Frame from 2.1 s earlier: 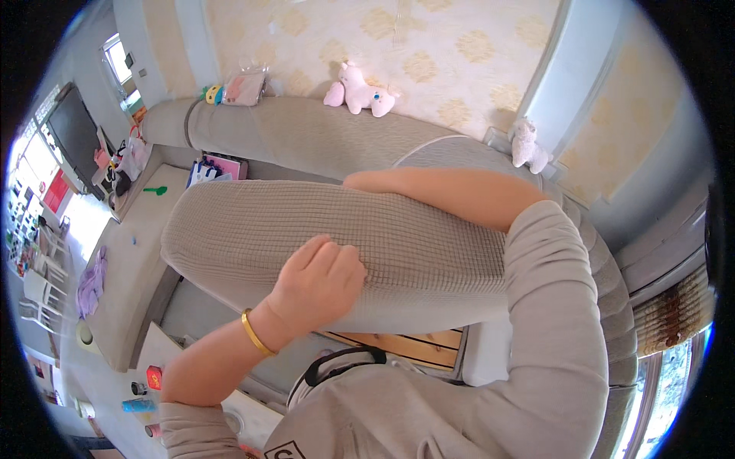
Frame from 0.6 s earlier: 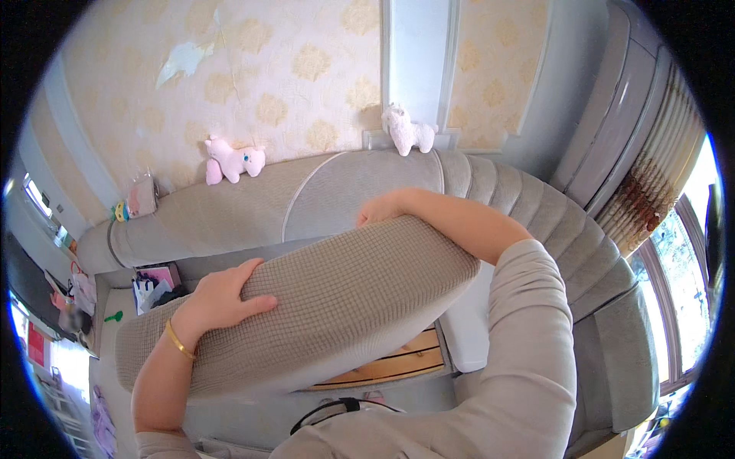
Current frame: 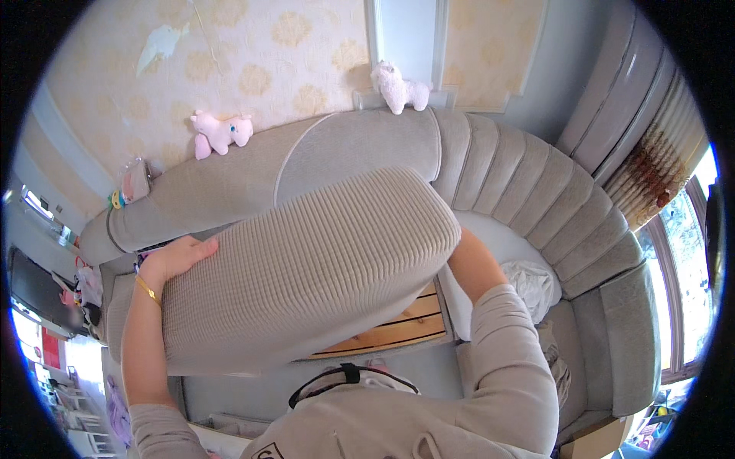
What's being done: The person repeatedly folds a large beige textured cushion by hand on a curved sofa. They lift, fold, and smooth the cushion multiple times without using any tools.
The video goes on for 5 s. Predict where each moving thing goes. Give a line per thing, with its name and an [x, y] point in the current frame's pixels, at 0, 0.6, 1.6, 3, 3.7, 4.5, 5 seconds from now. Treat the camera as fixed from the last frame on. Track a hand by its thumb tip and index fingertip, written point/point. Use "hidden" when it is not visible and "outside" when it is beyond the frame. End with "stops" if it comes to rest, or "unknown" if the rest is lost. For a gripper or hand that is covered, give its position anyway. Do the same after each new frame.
large beige textured cushion: [301, 273] [305, 267] [286, 318] [238, 359] [241, 365] [261, 332] [285, 270]
left hand: [216, 242]/[205, 257] [194, 214]/[192, 221] [131, 297]/[135, 287] [104, 314]/[113, 332] [109, 305]/[117, 323] [126, 285]/[129, 297] [200, 194]/[198, 205]
right hand: [385, 200]/[375, 196] [410, 257]/[397, 264] [354, 363]/[374, 307] [301, 298]/[293, 299] [286, 289]/[282, 298] [359, 316]/[357, 309] [449, 209]/[434, 205]

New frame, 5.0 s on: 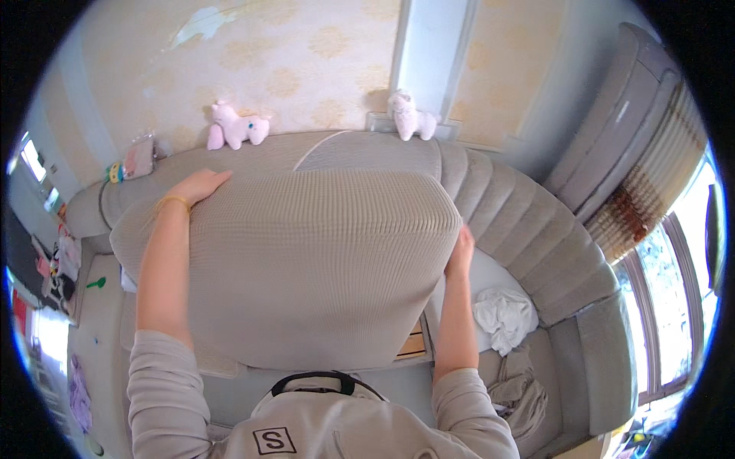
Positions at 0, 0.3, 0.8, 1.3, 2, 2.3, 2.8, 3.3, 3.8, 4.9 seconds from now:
large beige textured cushion: [301, 262] [305, 262] [281, 262] [261, 268] [269, 276] [275, 276] [250, 268] [271, 265] [248, 278] [396, 290]
left hand: [230, 172]/[221, 185] [250, 159]/[241, 164] [242, 168]/[241, 174] [242, 174]/[247, 174] [251, 171]/[254, 169] [252, 169]/[253, 172] [249, 173]/[249, 165] [140, 260]/[149, 259] [196, 297]/[197, 292] [405, 324]/[365, 278]
right hand: [456, 226]/[441, 222] [434, 196]/[427, 185] [421, 188]/[427, 183] [326, 230]/[322, 204] [293, 218]/[295, 213] [291, 209]/[296, 205] [260, 173]/[276, 169] [272, 149]/[301, 151] [323, 149]/[341, 163] [549, 204]/[545, 210]

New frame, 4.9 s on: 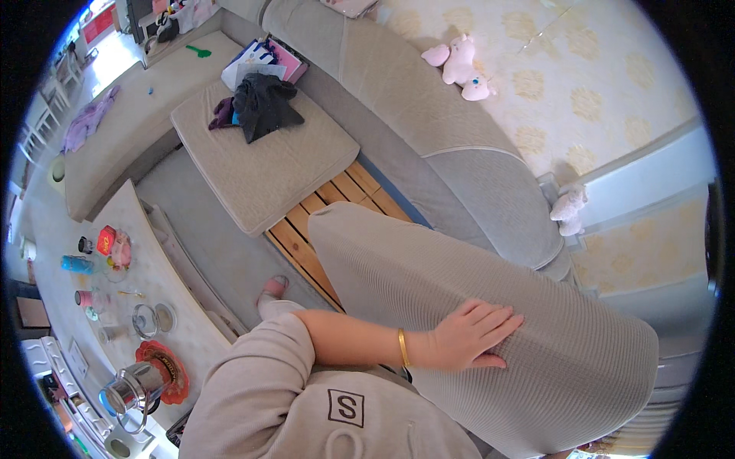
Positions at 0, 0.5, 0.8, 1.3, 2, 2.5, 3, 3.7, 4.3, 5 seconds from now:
large beige textured cushion: [482, 324] [495, 326] [501, 332] [497, 340] [509, 362] [514, 408] [517, 410] [500, 405] [531, 388] [551, 387]
left hand: [499, 367]/[520, 317] [502, 356]/[520, 308] [496, 345]/[513, 300] [396, 252]/[402, 241] [402, 250]/[402, 244] [446, 282]/[424, 281] [518, 349]/[501, 355] [489, 313]/[480, 327] [564, 349]/[576, 334] [558, 331]/[527, 335]
right hand: [597, 369]/[588, 367] [593, 377]/[585, 374] [592, 385]/[584, 380] [589, 395]/[583, 389] [587, 418]/[582, 410] [594, 428]/[588, 416] [614, 398]/[591, 384] [575, 386]/[566, 389] [566, 372]/[558, 368] [628, 436]/[616, 416]

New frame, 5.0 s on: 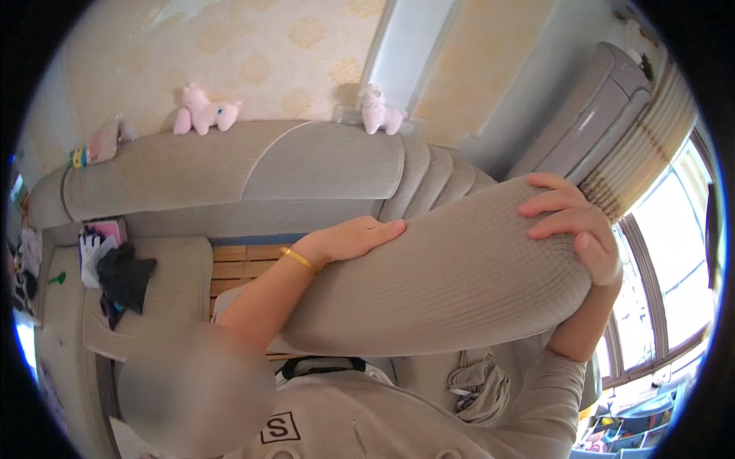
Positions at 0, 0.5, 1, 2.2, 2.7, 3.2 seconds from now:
large beige textured cushion: [431, 278] [414, 283] [385, 236] [400, 261] [423, 270] [390, 263]
left hand: [398, 227]/[390, 251] [311, 285]/[318, 286] [282, 261]/[287, 267] [318, 315]/[318, 297] [343, 354]/[334, 334] [336, 394]/[339, 370]
right hand: [575, 233]/[535, 231] [594, 263]/[573, 228] [529, 154]/[515, 149] [515, 130]/[537, 140] [522, 136]/[531, 140] [464, 114]/[473, 112]

